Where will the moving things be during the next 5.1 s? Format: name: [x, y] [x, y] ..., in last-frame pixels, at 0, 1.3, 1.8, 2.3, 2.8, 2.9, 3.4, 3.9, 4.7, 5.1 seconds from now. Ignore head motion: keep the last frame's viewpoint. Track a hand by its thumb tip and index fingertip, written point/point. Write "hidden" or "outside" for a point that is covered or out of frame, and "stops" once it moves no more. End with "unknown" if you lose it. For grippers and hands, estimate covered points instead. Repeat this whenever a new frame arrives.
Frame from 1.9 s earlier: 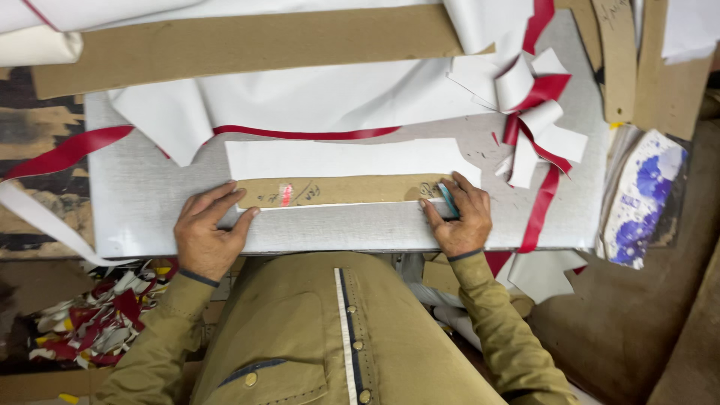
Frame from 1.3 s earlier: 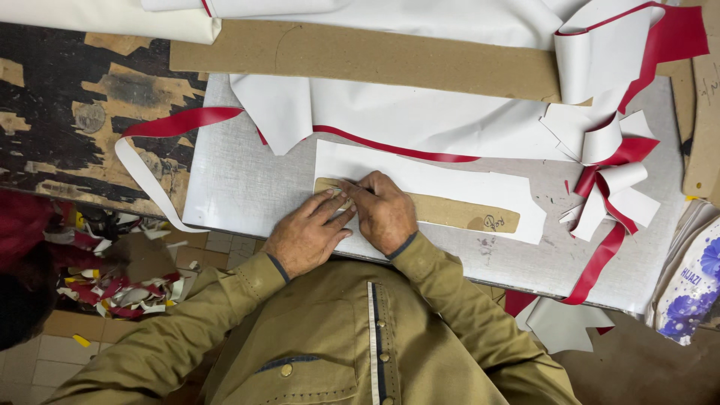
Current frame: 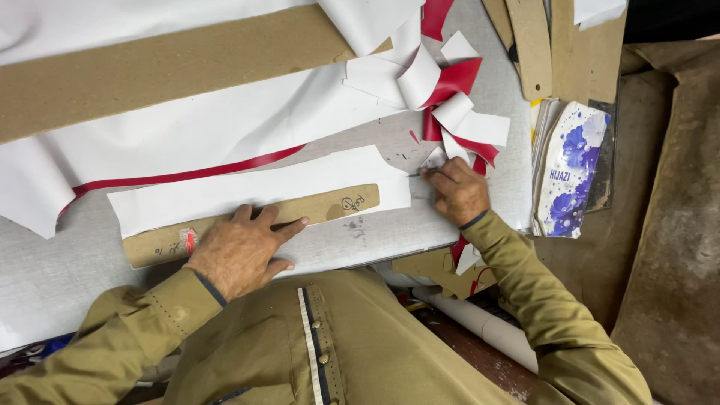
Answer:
short labelled cardboard template: [253, 222] [259, 222] [275, 259] [266, 264] [263, 267] [263, 271] [239, 196] [251, 219] stops
blue-handled cutting knife: [425, 174] [396, 237] [316, 216] [434, 214] [362, 249] [367, 245] [392, 180] [401, 209] [389, 199] [382, 223]
white leather piece with notched end: [253, 189] [253, 189] [253, 189] [253, 189] [253, 189] [253, 189] [235, 174] [246, 197] [253, 194] [267, 197]
white leather strip with red reverse: hidden hidden [270, 215] [353, 205] [472, 108] stops
left hand: [292, 269]/[303, 224] [356, 202]/[370, 173] [254, 255]/[237, 202] [203, 277]/[171, 204] [181, 305]/[174, 285] [173, 295]/[170, 288] [145, 230]/[118, 193] [149, 247]/[135, 217] [155, 245]/[139, 210] [144, 243]/[124, 208]
right hand: [437, 180]/[422, 170] [395, 240]/[392, 219] [307, 229]/[306, 197] [408, 207]/[410, 204] [344, 262]/[343, 232] [350, 251]/[348, 232] [364, 183]/[375, 152] [383, 216]/[381, 199] [360, 206]/[369, 192] [357, 230]/[369, 203]

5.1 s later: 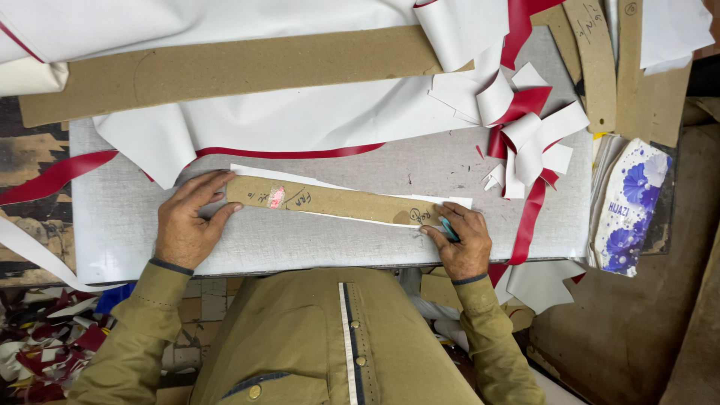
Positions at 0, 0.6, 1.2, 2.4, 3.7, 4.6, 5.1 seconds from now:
short labelled cardboard template: [332, 201] [337, 202] [338, 198] [357, 203] [338, 196] [334, 193] [332, 195]
blue-handled cutting knife: [448, 228] [444, 231] [450, 227] [271, 170] [506, 213] [468, 251] [489, 194]
left hand: [240, 210]/[232, 177] [228, 204]/[216, 167] [236, 200]/[242, 182] [265, 212]/[281, 206] [378, 230]/[377, 211] [424, 215]/[444, 202] [361, 202]/[380, 183]
right hand: [422, 231]/[437, 208] [425, 233]/[437, 215] [432, 229]/[440, 212] [283, 187]/[264, 167] [514, 223]/[507, 213] [465, 259]/[462, 236] [488, 210]/[489, 190]

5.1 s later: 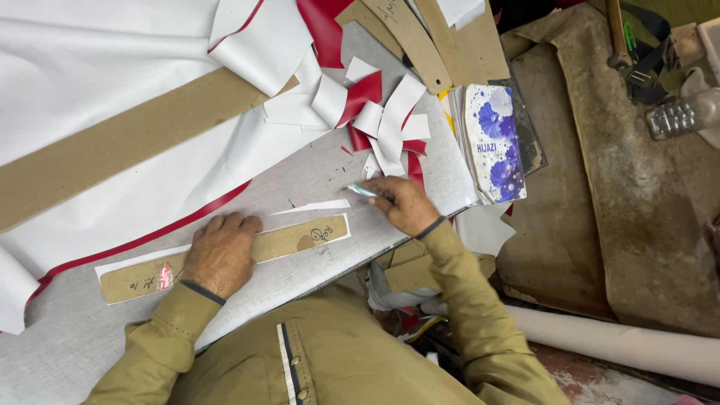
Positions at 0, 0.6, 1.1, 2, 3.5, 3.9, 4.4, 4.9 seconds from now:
short labelled cardboard template: [231, 254] [354, 182] [343, 180] stops
blue-handled cutting knife: [362, 190] [356, 221] [340, 211] outside [316, 156] [361, 93] outside [326, 160]
large white leather sheet with red reverse: [124, 101] [124, 101] [124, 101] [124, 101] [24, 155] [73, 175] [66, 117] [66, 217]
long cardboard template: [112, 152] [112, 152] [54, 180] [66, 180] [357, 51] stops
white leather piece with notched end: [264, 233] [373, 198] [341, 164] stops
wide curled white and red leather offcut: [264, 43] [264, 43] [264, 43] outside [404, 11] stops
left hand: [244, 256]/[257, 228] [349, 220]/[363, 162] [188, 136]/[151, 90] [137, 184]/[69, 146] outside outside outside outside
right hand: [368, 206]/[361, 187] [349, 218]/[347, 203] [333, 216]/[340, 200] outside [317, 158]/[322, 124] [359, 93]/[363, 77] outside/[348, 6] [316, 162]/[326, 144]

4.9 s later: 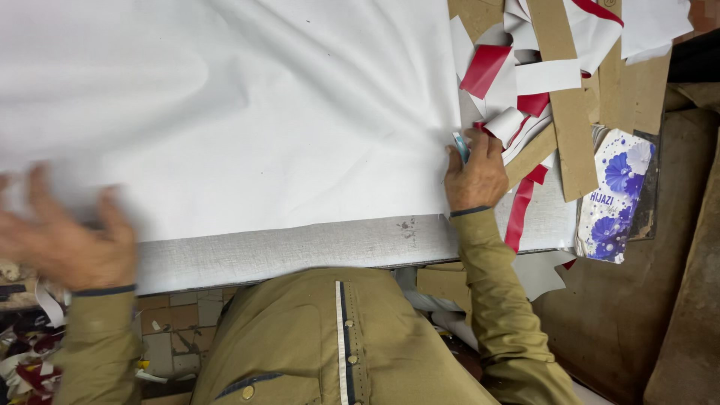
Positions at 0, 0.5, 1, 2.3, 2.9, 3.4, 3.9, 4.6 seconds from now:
short labelled cardboard template: [529, 158] [529, 158] [529, 158] [529, 158] [529, 158] [529, 158] [529, 158] [537, 184]
blue-handled cutting knife: [461, 149] [416, 155] [401, 195] [507, 142] [485, 145] [485, 140] [425, 169] [546, 190]
large white leather sheet with red reverse: [231, 107] [238, 105] [245, 117] [243, 116] [283, 105] [283, 109] [271, 116] [273, 111]
left hand: [100, 191]/[32, 170] [332, 183]/[328, 140] [312, 217]/[322, 180] [297, 211]/[302, 171] [129, 210]/[70, 202] [88, 177]/[57, 174] [164, 187]/[167, 184] [357, 213]/[354, 147]
right hand: [451, 147]/[469, 134] [394, 156]/[405, 132] [395, 191]/[391, 182] [500, 132]/[505, 138] [479, 150]/[486, 154] [482, 142]/[489, 145] [429, 160]/[426, 138] [506, 189]/[545, 187]

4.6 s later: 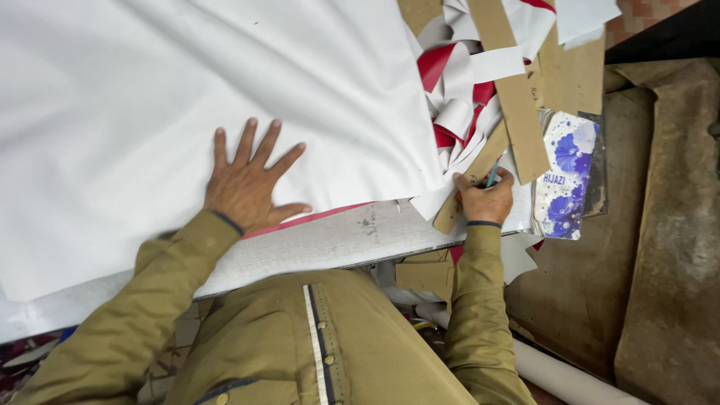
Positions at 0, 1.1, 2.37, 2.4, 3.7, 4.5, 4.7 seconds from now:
short labelled cardboard template: [480, 169] [225, 156] [213, 227] [213, 227] [204, 213] [216, 209] [217, 212]
blue-handled cutting knife: [493, 174] [319, 216] [409, 84] [414, 80] [309, 212] [482, 170] [457, 168]
large white leather sheet with red reverse: [214, 113] [214, 113] [235, 121] [236, 119] [248, 115] [259, 126] [245, 129]
left hand: [309, 213]/[301, 149] [140, 246]/[118, 231] [63, 181]/[23, 158] [62, 179]/[22, 155] [41, 181]/outside [51, 226]/[40, 226] [62, 228]/[51, 225]
right hand: [457, 177]/[493, 172] [304, 229]/[289, 177] [391, 92]/[427, 72] [394, 91]/[429, 74] [296, 218]/[293, 190] [458, 157]/[466, 167] [444, 177]/[458, 171]

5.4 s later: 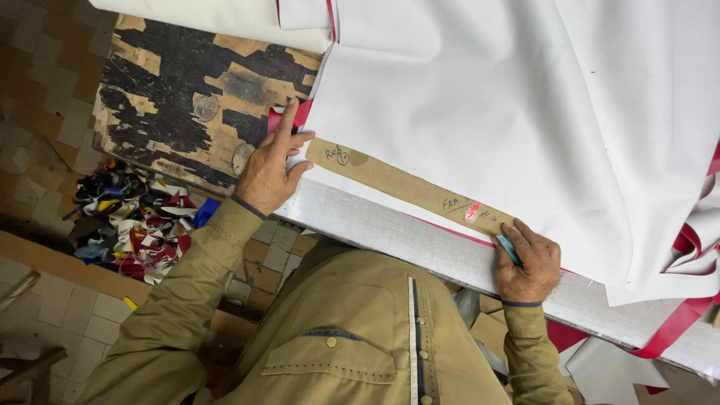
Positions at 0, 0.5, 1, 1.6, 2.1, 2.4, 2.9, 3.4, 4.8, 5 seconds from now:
short labelled cardboard template: [411, 189] [405, 187] [405, 190] [410, 191] [405, 194] [415, 194] [404, 197] [398, 198] [377, 175] [405, 186]
blue-handled cutting knife: [509, 249] [507, 250] [576, 236] [502, 250] [368, 158] [325, 139] [381, 162] [461, 202] [495, 271] [440, 245]
left hand: [311, 163]/[293, 100] [316, 166]/[317, 113] [346, 193]/[352, 173] [344, 181]/[352, 169] [333, 189]/[347, 176] [328, 188]/[332, 186] [333, 180]/[347, 174] [407, 223]/[441, 212] [449, 214]/[464, 215] [391, 175]/[402, 186]
right hand: [494, 238]/[506, 225] [500, 247]/[505, 230] [537, 237]/[574, 228] [489, 240]/[502, 221] [388, 180]/[372, 165] [329, 154]/[321, 132] [396, 180]/[385, 161] [472, 220]/[465, 203] [497, 281]/[493, 256] [455, 259]/[439, 236]

